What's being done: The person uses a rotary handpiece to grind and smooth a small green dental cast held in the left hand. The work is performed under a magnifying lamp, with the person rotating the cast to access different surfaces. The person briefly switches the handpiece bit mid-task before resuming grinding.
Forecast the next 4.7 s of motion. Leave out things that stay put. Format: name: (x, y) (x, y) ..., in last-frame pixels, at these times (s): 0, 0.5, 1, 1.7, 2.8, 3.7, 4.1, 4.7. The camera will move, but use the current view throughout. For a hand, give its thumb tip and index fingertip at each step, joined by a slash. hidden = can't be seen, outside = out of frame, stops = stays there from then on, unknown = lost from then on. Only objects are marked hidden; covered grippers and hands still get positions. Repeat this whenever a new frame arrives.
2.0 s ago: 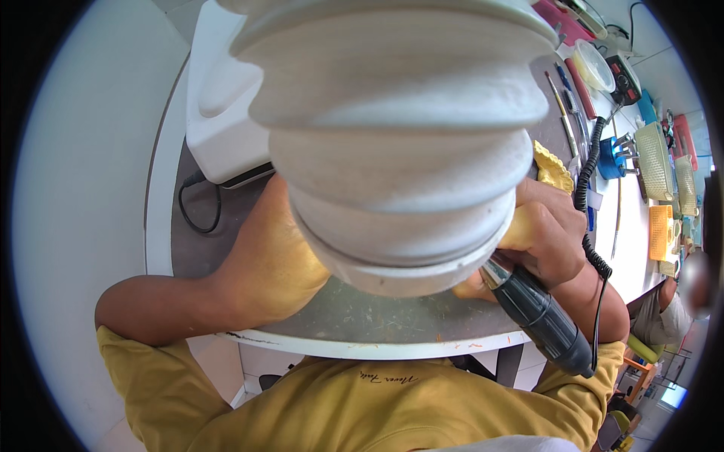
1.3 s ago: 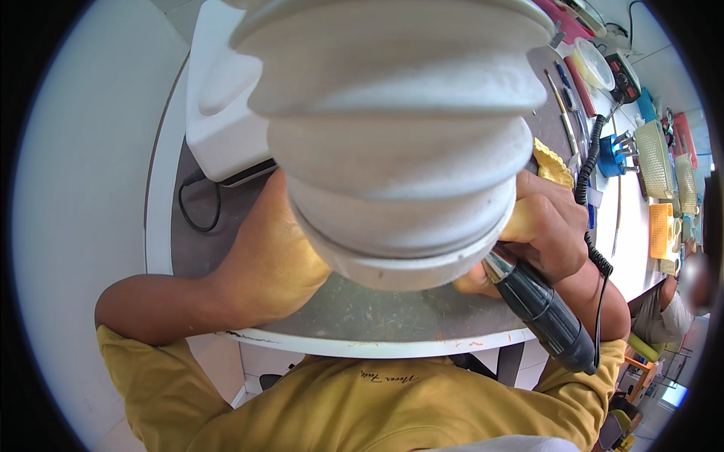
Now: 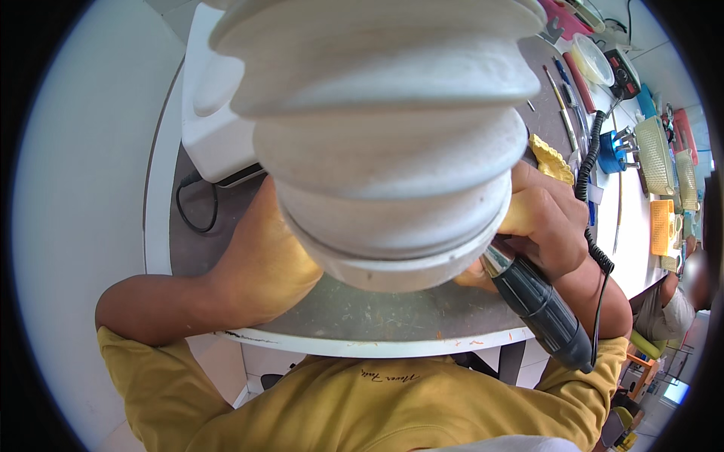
right hand: (448, 226)/(474, 212) (451, 223)/(475, 208) (447, 220)/(478, 213) (448, 223)/(474, 209) (446, 216)/(471, 205) (436, 247)/(480, 210) (440, 253)/(480, 215) (442, 262)/(486, 216)

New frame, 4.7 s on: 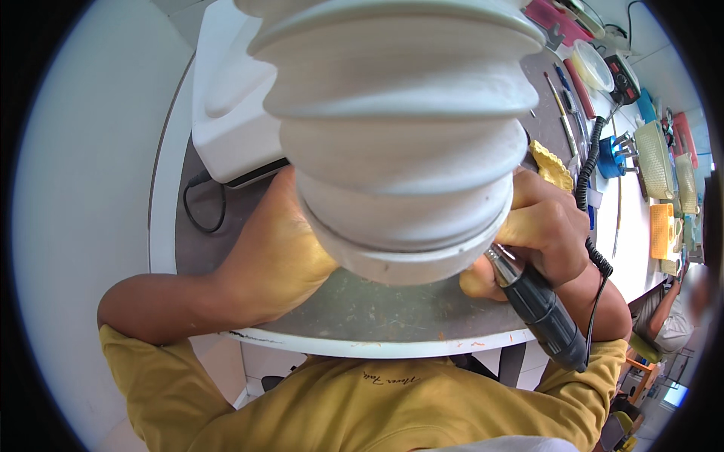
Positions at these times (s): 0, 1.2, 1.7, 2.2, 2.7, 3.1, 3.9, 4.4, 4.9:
black and silver rotary handpiece: (536, 303) (526, 311) (524, 312) (533, 306) stops
right hand: (444, 262)/(487, 219) (437, 267)/(471, 233) (437, 257)/(460, 240) (452, 250)/(484, 218) (452, 255)/(488, 218) (437, 267)/(475, 224) (435, 269)/(473, 231) (444, 256)/(482, 217) (434, 260)/(471, 221)

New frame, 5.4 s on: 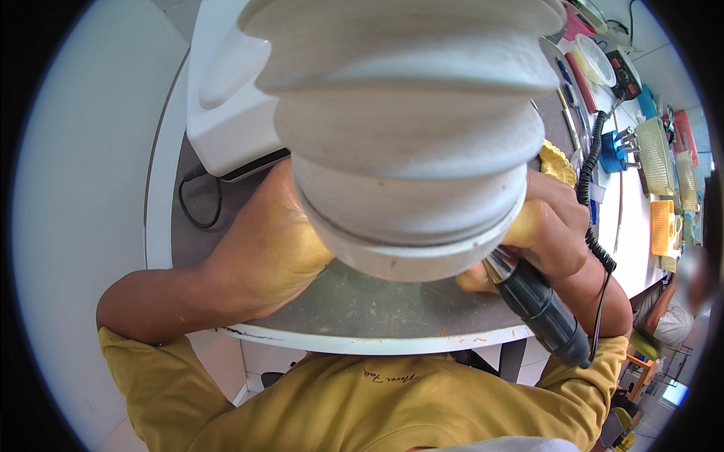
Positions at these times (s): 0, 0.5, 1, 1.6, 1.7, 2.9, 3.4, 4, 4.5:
right hand: (437, 254)/(479, 220) (444, 242)/(477, 220) (442, 252)/(478, 221) (440, 256)/(476, 219) (440, 255)/(475, 219) (445, 266)/(483, 219) (445, 269)/(485, 218) (445, 261)/(481, 220) (440, 261)/(477, 223)

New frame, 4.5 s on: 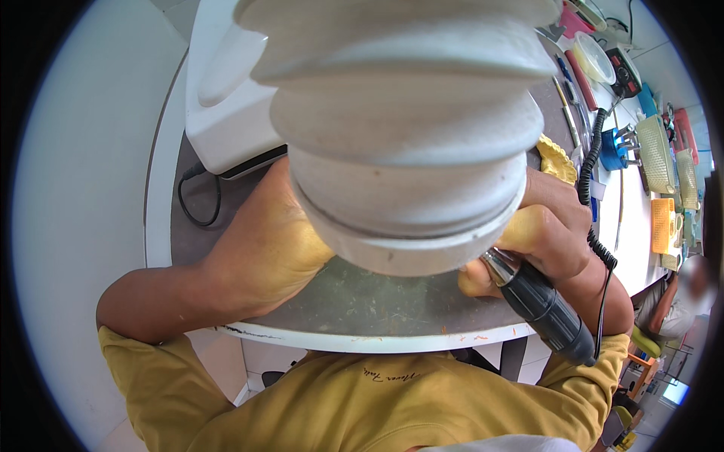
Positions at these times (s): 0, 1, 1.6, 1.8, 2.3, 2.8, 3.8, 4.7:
left hand: (391, 226)/(389, 169) (393, 231)/(392, 175) (399, 235)/(394, 179) (398, 236)/(394, 185) (401, 236)/(394, 188) (392, 234)/(385, 190) (400, 228)/(392, 176) (386, 226)/(376, 179)
right hand: (441, 258)/(477, 219) (451, 266)/(488, 215) (450, 266)/(485, 219) (443, 267)/(476, 224) (444, 264)/(478, 231) (437, 258)/(463, 242) (445, 259)/(482, 215) (443, 254)/(475, 216)

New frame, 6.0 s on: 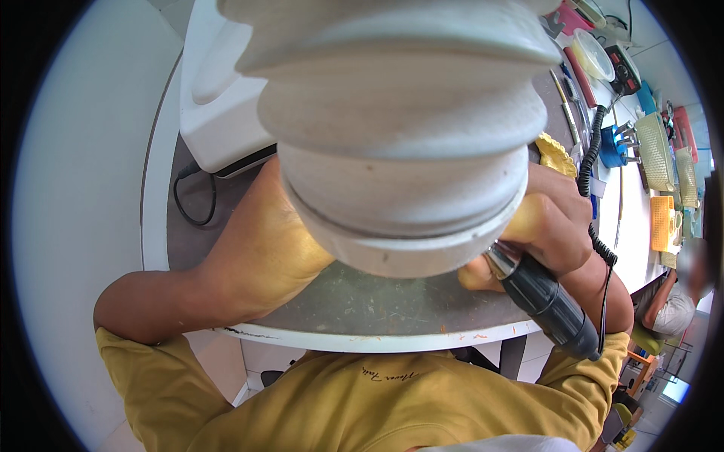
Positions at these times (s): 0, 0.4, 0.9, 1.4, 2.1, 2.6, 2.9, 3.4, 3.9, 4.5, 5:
black and silver rotary handpiece: (540, 295) (541, 293) (538, 297) (549, 300) (552, 298) (546, 289) (546, 288) (544, 292) (543, 286) (542, 261) (549, 265)
right hand: (442, 246)/(476, 217) (444, 239)/(476, 215) (442, 250)/(478, 216) (449, 254)/(489, 211) (453, 270)/(490, 218) (450, 252)/(490, 208) (450, 253)/(490, 209) (450, 249)/(488, 211) (459, 233)/(483, 195) (458, 214)/(479, 184) (466, 220)/(489, 196)

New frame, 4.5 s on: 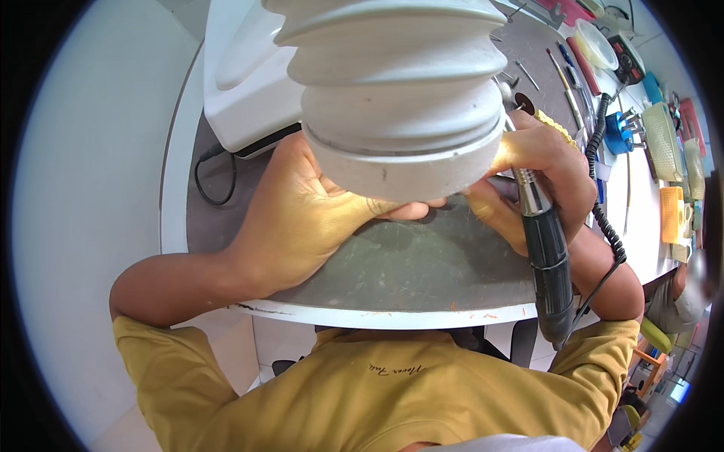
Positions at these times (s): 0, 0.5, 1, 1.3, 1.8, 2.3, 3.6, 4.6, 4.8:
black and silver rotary handpiece: (543, 232) (550, 236) (570, 265) (546, 275) (547, 274) (540, 272) (538, 267) (536, 263) (534, 261)
left hand: (412, 176)/(422, 154) (413, 177)/(425, 161) (404, 185)/(407, 132) (396, 183)/(403, 144) (390, 198)/(375, 156) (384, 193)/(377, 160) (394, 192)/(394, 147) (391, 183)/(395, 139) (390, 182)/(394, 141)
right hand: (462, 189)/(478, 157) (470, 196)/(488, 168) (495, 221)/(479, 165) (457, 229)/(475, 192) (449, 242)/(466, 197) (443, 234)/(472, 188) (444, 209)/(473, 188) (437, 210)/(464, 191) (441, 206)/(466, 186)

